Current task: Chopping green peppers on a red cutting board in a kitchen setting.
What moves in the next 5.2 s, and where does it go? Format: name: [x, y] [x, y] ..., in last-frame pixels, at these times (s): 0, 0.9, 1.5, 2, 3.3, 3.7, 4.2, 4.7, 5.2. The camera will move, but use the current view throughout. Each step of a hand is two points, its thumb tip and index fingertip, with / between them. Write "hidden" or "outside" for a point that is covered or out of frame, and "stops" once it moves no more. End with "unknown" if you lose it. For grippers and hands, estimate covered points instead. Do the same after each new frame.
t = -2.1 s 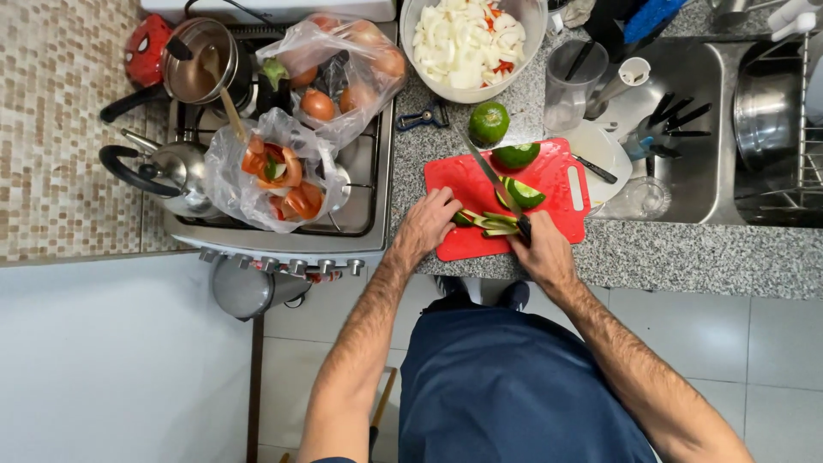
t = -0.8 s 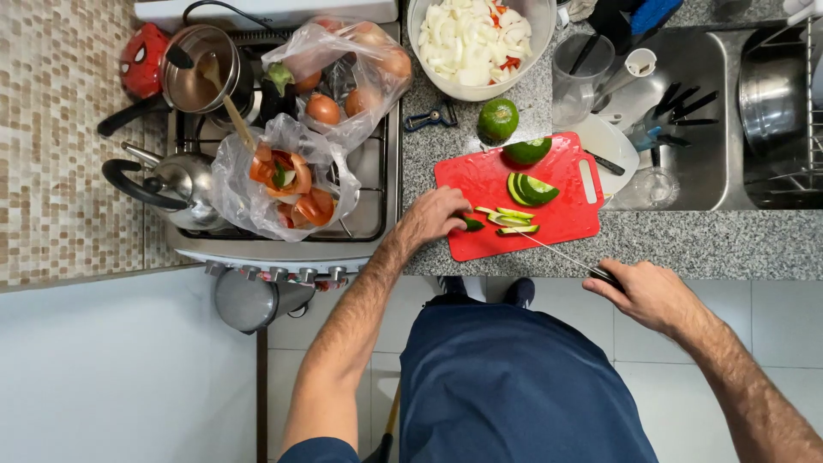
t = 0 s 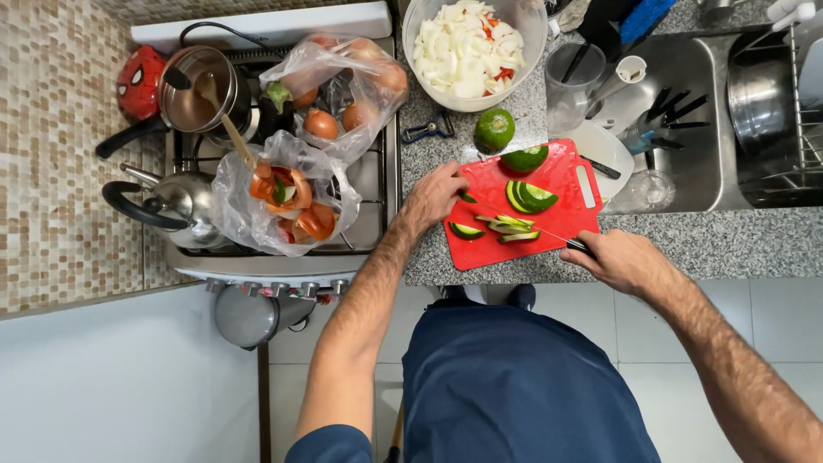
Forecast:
large black-handled kitchen knife: [545, 233] [536, 231] [574, 266] [548, 258] [539, 264] [548, 274] [549, 279] [582, 281] [584, 284]
green vegetable half-moon slice: [465, 231] [465, 231] [470, 235] [474, 233] [477, 230] [470, 233] [470, 238] [473, 250] [472, 253]
left hand: [455, 196]/[462, 192] [469, 196]/[475, 180] [460, 240]/[469, 222] [467, 239]/[472, 224] [480, 242]/[475, 224] [471, 245]/[459, 216] [466, 243]/[462, 237] [467, 252]/[466, 239] [469, 228]/[471, 216]
right hand: [566, 256]/[591, 256] [559, 252]/[584, 255] [588, 284]/[617, 281] [565, 277]/[587, 276] [557, 282]/[577, 279] [569, 298]/[591, 298] [567, 302]/[589, 311] [600, 312]/[618, 328] [598, 321]/[612, 332]

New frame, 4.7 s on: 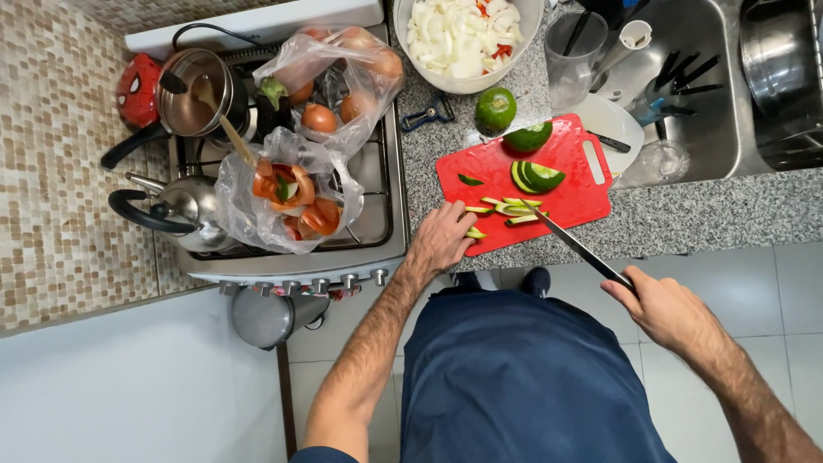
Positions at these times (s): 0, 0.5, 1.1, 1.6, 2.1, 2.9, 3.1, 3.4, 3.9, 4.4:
large black-handled kitchen knife: [589, 256] [591, 259] [599, 268] [588, 276] [588, 279] [592, 272] [590, 275] [589, 274] [594, 276] [599, 280]
left hand: [471, 236]/[468, 223] [470, 212]/[472, 200] [452, 209]/[457, 204] [485, 211]/[493, 202] [504, 211]/[506, 204] [445, 193]/[447, 192] [468, 194]/[468, 195] [505, 209]/[500, 208] [479, 249]/[472, 205] [464, 213]/[461, 207]
right hand: [609, 286]/[629, 301] [608, 295]/[623, 306] [614, 305]/[629, 315] [605, 315]/[618, 328] [598, 318]/[612, 331] [602, 311]/[616, 323] [600, 312]/[614, 323] [600, 313]/[611, 324] [602, 315]/[616, 324] [608, 318]/[620, 329]

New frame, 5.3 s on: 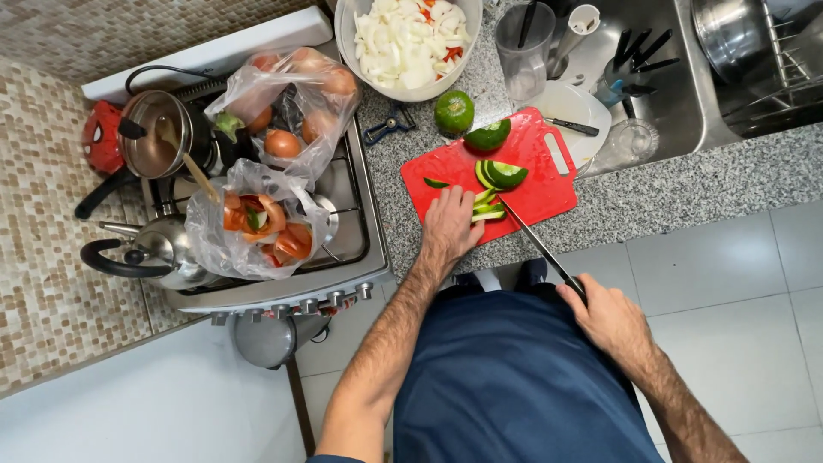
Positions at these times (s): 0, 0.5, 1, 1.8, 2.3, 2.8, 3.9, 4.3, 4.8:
large black-handled kitchen knife: [548, 255] [545, 254] [549, 257] [527, 255] [542, 258] [532, 255] [511, 246] [552, 272] [529, 256]
left hand: [480, 223]/[471, 202] [470, 229]/[460, 199] [464, 216]/[470, 201] [482, 221]/[472, 199] [481, 223]/[482, 199] [480, 224]/[476, 201] [465, 206]/[462, 195] [467, 190]/[460, 178] [491, 212]/[481, 175]
right hand: [562, 290]/[575, 296] [558, 291]/[572, 298] [560, 291]/[578, 306] [539, 290]/[554, 301] [555, 294]/[572, 305] [542, 291]/[560, 300] [528, 285]/[546, 287] [573, 305]/[579, 328] [551, 280]/[552, 307]

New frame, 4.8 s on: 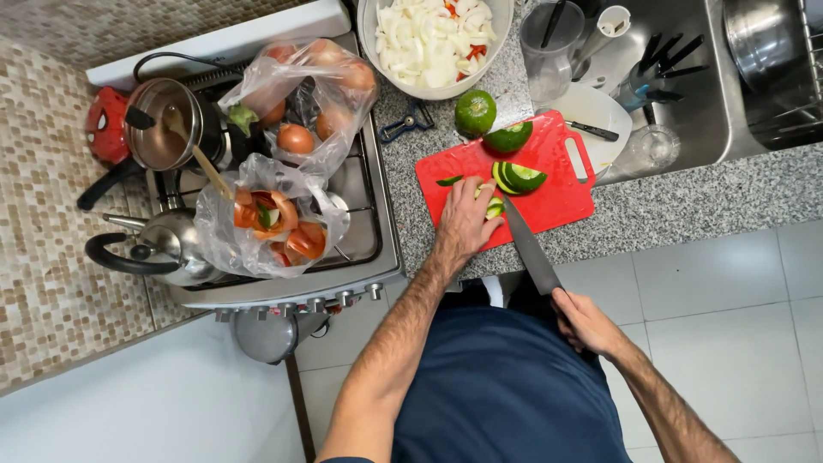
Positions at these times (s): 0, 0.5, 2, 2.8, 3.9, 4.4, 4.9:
large black-handled kitchen knife: [539, 266] [539, 265] [568, 262] [565, 270] [570, 279] [550, 268] [516, 261]
bunch of green vegetable strips: [491, 203] [494, 202] [473, 204] [468, 210] [469, 206] [471, 209] [479, 215]
left hand: [502, 221]/[494, 182] [487, 208]/[497, 184] [472, 255]/[465, 189] [462, 234]/[460, 196] [447, 199]/[462, 184] [475, 250]/[465, 196] [480, 236]/[475, 189]
right hand: [561, 291]/[560, 318] [560, 287]/[564, 313] [591, 294]/[593, 309] [587, 306]/[594, 323] [590, 306]/[606, 334] [566, 293]/[576, 321] [533, 276]/[539, 303]

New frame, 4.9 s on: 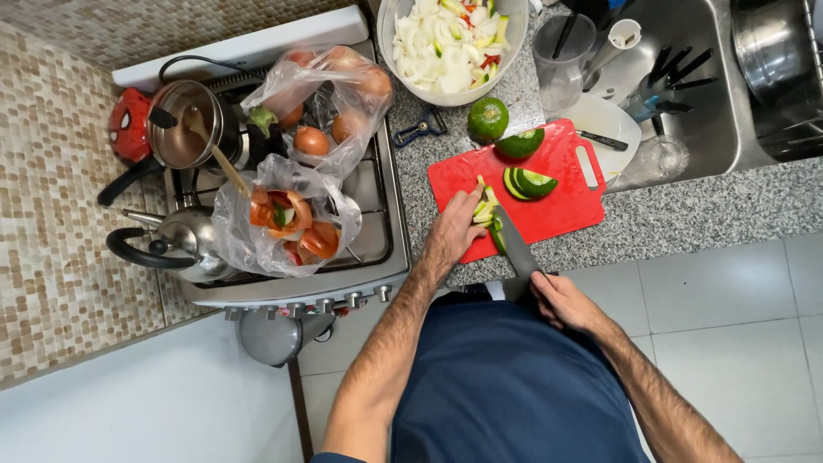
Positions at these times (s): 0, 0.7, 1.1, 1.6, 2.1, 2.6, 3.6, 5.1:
large black-handled kitchen knife: [522, 258] [524, 242] [507, 63] [511, 82] [562, 216] [597, 242] [633, 225] [567, 223]
bunch of green vegetable strips: [486, 211] [490, 200] [467, 12] [460, 5] stops
partly sliced green vegetable wedge: [534, 184] [534, 184] [534, 184] [534, 184] [534, 184] [534, 184] [536, 171] [514, 206]
small dark green vegetable sliver: [498, 240] [498, 240] [498, 240] [498, 240] [498, 240] [491, 191] hidden hidden
left hand: [486, 232]/[483, 186] [489, 214]/[491, 186] [442, 44]/outside [436, 47]/outside [491, 232]/[486, 187] [491, 200]/[484, 194] [514, 173]/[520, 160] [532, 219]/[498, 192]
right hand: [538, 273]/[543, 300] [546, 262]/[552, 293] [520, 80]/[522, 118] [528, 86]/[527, 125] [583, 229]/[586, 260] [618, 266]/[606, 287] [650, 251]/[640, 273] [592, 249]/[603, 246]

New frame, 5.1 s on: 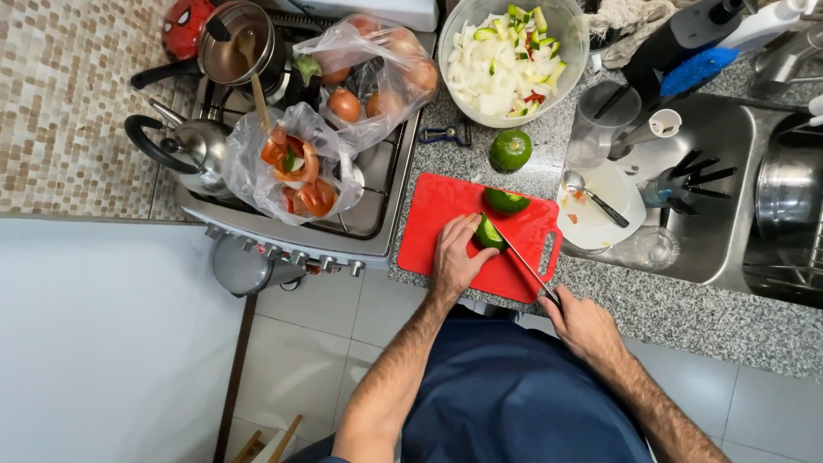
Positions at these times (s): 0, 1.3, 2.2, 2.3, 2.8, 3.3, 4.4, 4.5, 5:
large black-handled kitchen knife: [531, 270] [522, 269] [518, 269] [519, 268] [519, 266] [506, 245] [526, 277] [518, 269] [513, 264]
left hand: [501, 253]/[481, 216] [498, 253]/[482, 210] [489, 239]/[483, 216] [489, 239]/[483, 217] [489, 239]/[485, 215] [496, 237]/[489, 216] [483, 238]/[479, 221] stops
right hand: [542, 302]/[554, 304] [529, 303]/[542, 310] [522, 300]/[537, 311] [522, 299]/[537, 309] [524, 292]/[539, 302] [514, 278]/[532, 285] [536, 321]/[558, 327] [524, 303]/[540, 311] [517, 291]/[533, 299]

